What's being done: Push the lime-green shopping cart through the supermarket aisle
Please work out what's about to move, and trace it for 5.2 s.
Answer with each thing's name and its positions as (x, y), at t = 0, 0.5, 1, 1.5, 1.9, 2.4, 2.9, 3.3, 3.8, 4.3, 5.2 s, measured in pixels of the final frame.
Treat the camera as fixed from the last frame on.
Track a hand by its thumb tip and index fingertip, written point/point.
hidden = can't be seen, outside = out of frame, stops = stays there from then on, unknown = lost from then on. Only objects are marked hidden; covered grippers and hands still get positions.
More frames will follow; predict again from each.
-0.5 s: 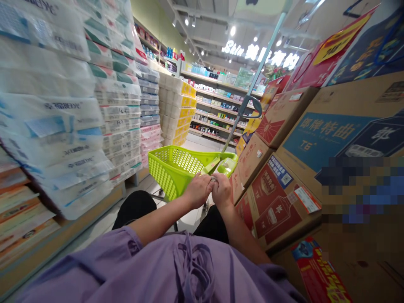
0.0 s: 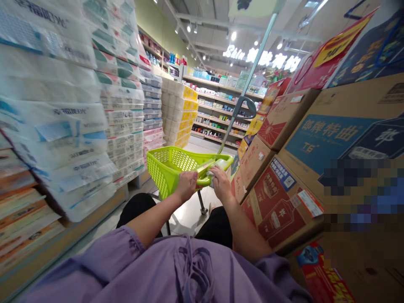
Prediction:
lime-green shopping cart: (184, 169) (183, 171) (188, 171) (188, 174) (193, 173) stops
crumpled white wipe: (210, 175) (202, 168) (204, 165) (187, 172) (199, 171) (204, 172) (207, 171) (199, 171) (196, 176) (202, 175) hidden
left hand: (196, 173)/(198, 183) (174, 169)/(174, 182) (167, 160)/(164, 176) (178, 171)/(171, 178) (183, 171)/(177, 176) (187, 172)/(181, 177) (187, 172)/(182, 177) (187, 172)/(182, 177) (193, 181)/(195, 168) (201, 182)/(203, 172) (183, 170)/(178, 176)
right hand: (217, 178)/(209, 172) (203, 170)/(199, 163) (205, 165)/(202, 162) (189, 171)/(190, 173) (200, 170)/(198, 172) (204, 169)/(201, 171) (206, 168)/(203, 171) (201, 169)/(198, 171) (199, 164)/(195, 158) (203, 171)/(201, 167) (204, 172)/(202, 167)

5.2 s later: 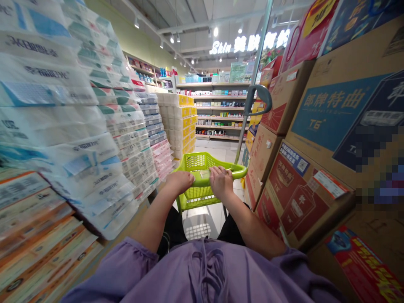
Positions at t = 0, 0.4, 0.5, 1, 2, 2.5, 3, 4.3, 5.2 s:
crumpled white wipe: hidden hidden hidden hidden hidden hidden hidden (219, 176) (201, 175)
left hand: (191, 176)/(188, 182) (197, 179)/(194, 181) (196, 176)/(192, 182) (198, 175)/(194, 179) (207, 177)/(207, 171) (209, 176)/(208, 172) (218, 170)/(216, 156) (198, 173)/(196, 171) (198, 173)/(197, 171)
right hand: (211, 173)/(209, 169) (212, 173)/(209, 169) (211, 173)/(209, 169) (212, 173)/(209, 169) (213, 172)/(211, 169) (213, 172)/(211, 169) (214, 175)/(212, 167) (221, 171)/(218, 168) (206, 175)/(203, 170)

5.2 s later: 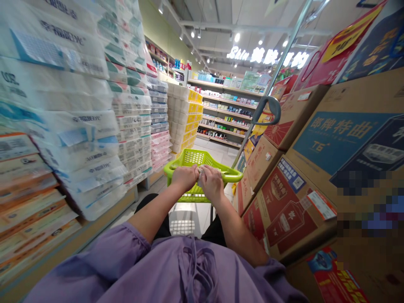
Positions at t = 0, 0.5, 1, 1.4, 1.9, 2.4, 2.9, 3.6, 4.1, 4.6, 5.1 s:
crumpled white wipe: (199, 173) (215, 176) (209, 173) (217, 179) (220, 181) (218, 182) (219, 182) (217, 180) (210, 183) (199, 181) (206, 179)
left hand: (197, 170)/(195, 168) (193, 168)/(192, 165) (203, 170)/(205, 165) (206, 170)/(208, 168) (206, 170)/(208, 168) (205, 170)/(207, 168) (202, 169)/(205, 167) (207, 172)/(206, 175) (197, 170)/(199, 173) (195, 171)/(197, 175) (198, 172)/(199, 177)
right hand: (204, 173)/(202, 168) (220, 171)/(217, 173) (211, 173)/(213, 176) (221, 175)/(221, 180) (223, 176)/(222, 182) (221, 177)/(222, 182) (221, 179)/(221, 183) (220, 176)/(216, 178) (214, 178)/(209, 181) (197, 182)/(198, 175) (210, 181)/(204, 174)

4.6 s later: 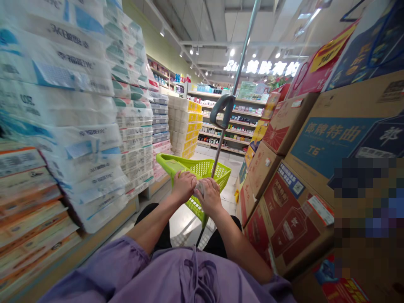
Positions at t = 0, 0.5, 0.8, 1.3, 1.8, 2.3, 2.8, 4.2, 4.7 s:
right hand: (197, 190)/(198, 183) (210, 189)/(204, 182) (208, 188)/(200, 183) (204, 188)/(198, 185) (207, 189)/(200, 184) (209, 189)/(202, 183) (210, 187)/(203, 181) (209, 186)/(202, 181) (204, 183)/(198, 179)

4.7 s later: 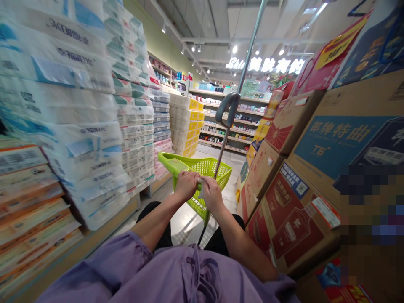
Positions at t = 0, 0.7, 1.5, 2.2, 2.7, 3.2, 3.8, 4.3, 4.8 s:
crumpled white wipe: (201, 183) (216, 195) (219, 180) (203, 184) (207, 183) (213, 189) (208, 183) (205, 180) hidden
left hand: (197, 176)/(199, 179) (183, 169)/(185, 166) (191, 174)/(189, 179) (196, 178)/(192, 183) (196, 179)/(192, 183) (177, 172)/(177, 174) (210, 188)/(209, 176) (194, 174)/(195, 175) (175, 174)/(176, 176)
right hand: (205, 182)/(199, 177) (220, 186)/(215, 190) (220, 179)/(219, 177) (205, 178)/(202, 174) (210, 176)/(207, 174) (215, 180)/(215, 185) (209, 180)/(205, 178) (205, 189)/(200, 177) (203, 190)/(201, 179)

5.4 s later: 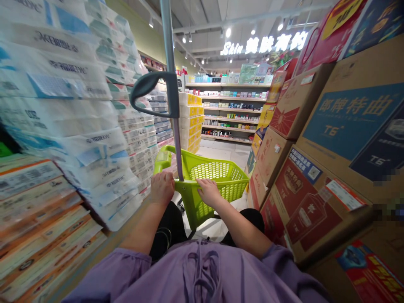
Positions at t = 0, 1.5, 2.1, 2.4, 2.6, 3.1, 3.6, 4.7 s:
lime-green shopping cart: (205, 180) (209, 187) (208, 184) (207, 182) (208, 182) (208, 182) (210, 184) (207, 182)
crumpled white wipe: hidden hidden hidden (189, 180) (187, 182) (184, 182) (184, 180) (204, 185)
left hand: (171, 179)/(172, 179) (172, 181)/(175, 181) (193, 175)/(195, 174) (186, 172)/(187, 167) (170, 170)/(169, 168) (181, 175)/(173, 173) (180, 177)/(175, 173) (176, 172)/(176, 172)
right hand: (198, 189)/(196, 180) (199, 194)/(195, 182) (192, 194)/(190, 177) (188, 187)/(187, 178) (186, 185)/(185, 176) (184, 186)/(183, 174) (181, 163)/(179, 166) (204, 186)/(199, 181)

